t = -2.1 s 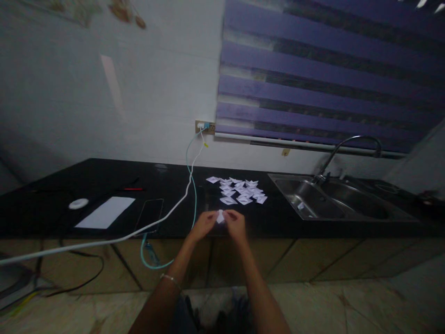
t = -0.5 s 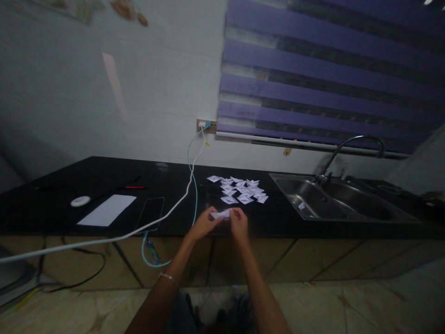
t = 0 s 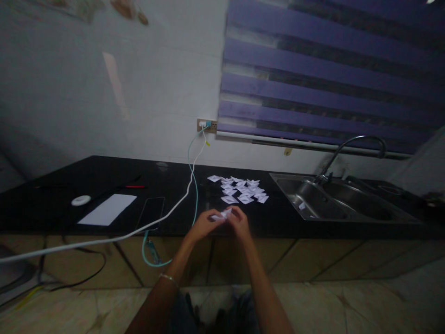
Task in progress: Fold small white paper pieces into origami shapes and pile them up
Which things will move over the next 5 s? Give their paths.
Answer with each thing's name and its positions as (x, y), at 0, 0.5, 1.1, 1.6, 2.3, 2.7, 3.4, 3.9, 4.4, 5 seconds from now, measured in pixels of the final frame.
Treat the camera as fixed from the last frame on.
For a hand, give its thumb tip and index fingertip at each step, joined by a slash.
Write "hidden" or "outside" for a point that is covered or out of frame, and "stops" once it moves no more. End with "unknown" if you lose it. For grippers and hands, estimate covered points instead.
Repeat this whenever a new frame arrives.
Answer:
left hand: (224, 219)/(223, 218) (223, 218)/(222, 218) (222, 219)/(221, 208) (220, 215)/(223, 208) (219, 214)/(223, 214) (221, 215)/(225, 214) (220, 213)/(223, 216) (219, 213)/(222, 217) (217, 209)/(220, 214) (215, 209)/(221, 210)
right hand: (229, 215)/(228, 209) (229, 214)/(228, 211) (225, 218)/(223, 215) (223, 217)/(221, 215) (224, 216)/(221, 221) (223, 218)/(219, 216) (223, 217)/(219, 216) (221, 219)/(217, 217) (222, 217)/(219, 213) (221, 217)/(220, 212)

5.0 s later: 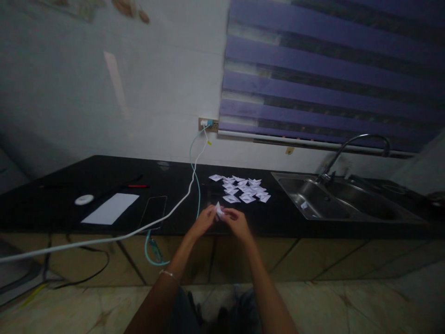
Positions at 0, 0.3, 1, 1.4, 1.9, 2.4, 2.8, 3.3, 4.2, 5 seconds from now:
left hand: (217, 208)/(223, 210) (218, 208)/(222, 211) (224, 213)/(224, 214) (223, 215)/(224, 221) (223, 213)/(223, 223) (220, 212)/(220, 225) (221, 213)/(221, 226) (221, 212)/(221, 224) (218, 208)/(221, 225) (219, 213)/(221, 214)
right hand: (223, 216)/(222, 212) (224, 215)/(224, 211) (226, 216)/(228, 211) (224, 218)/(221, 214) (224, 218)/(227, 212) (226, 216)/(222, 214) (226, 218)/(221, 215) (222, 222)/(221, 216) (223, 221)/(223, 221) (222, 217)/(222, 213)

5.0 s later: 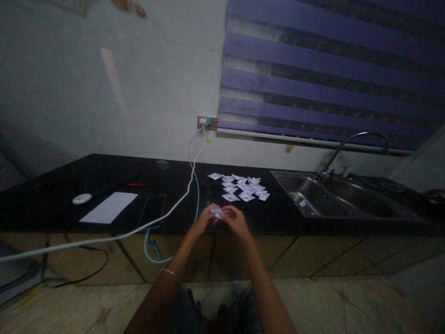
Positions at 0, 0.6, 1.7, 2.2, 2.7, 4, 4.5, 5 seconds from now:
small white origami boat: (217, 212) (219, 213) (214, 208) (209, 204) hidden (215, 182) stops
left hand: (218, 212)/(220, 212) (217, 209)/(220, 211) (217, 207)/(218, 213) (211, 202)/(214, 208) (213, 204)/(214, 206) (218, 208)/(220, 211) unknown
right hand: (222, 215)/(222, 211) (223, 214)/(222, 212) (219, 212)/(219, 211) (215, 208)/(214, 210) unknown

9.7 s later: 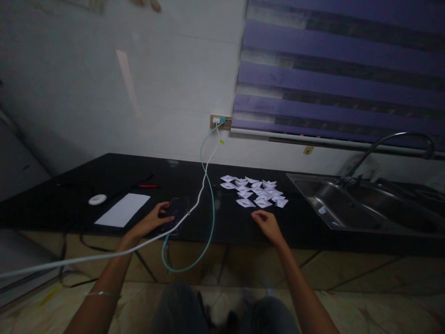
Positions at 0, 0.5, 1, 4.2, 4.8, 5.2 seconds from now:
white paper sheet: (123, 210) (123, 210) (123, 210) (158, 197) (241, 227) (242, 226)
left hand: (173, 216)/(170, 204) (179, 212)/(171, 202) (176, 219)/(170, 202) (156, 208)/(158, 206) (244, 220)/(244, 222) (239, 215)/(242, 219)

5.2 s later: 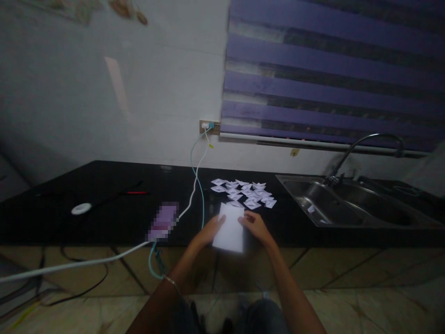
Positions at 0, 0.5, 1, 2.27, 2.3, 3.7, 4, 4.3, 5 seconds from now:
white paper sheet: (230, 227) (233, 225) (239, 241) (230, 226) (229, 226) (229, 227) (229, 227) (228, 225) (234, 223)
left hand: (227, 217)/(231, 220) (228, 223)/(230, 228) (236, 228)/(232, 238) (233, 225)/(233, 224) (234, 225)/(233, 224) (234, 229)/(233, 228) (234, 229)/(233, 226) (234, 225)/(232, 225) (232, 221)/(225, 243)
right hand: (240, 219)/(239, 220) (242, 220)/(241, 216) (242, 225)/(239, 222) (238, 216)/(236, 223) (238, 216)/(236, 223) (238, 217)/(238, 226) (237, 217)/(237, 226) (234, 223)/(234, 230) (238, 220)/(238, 226)

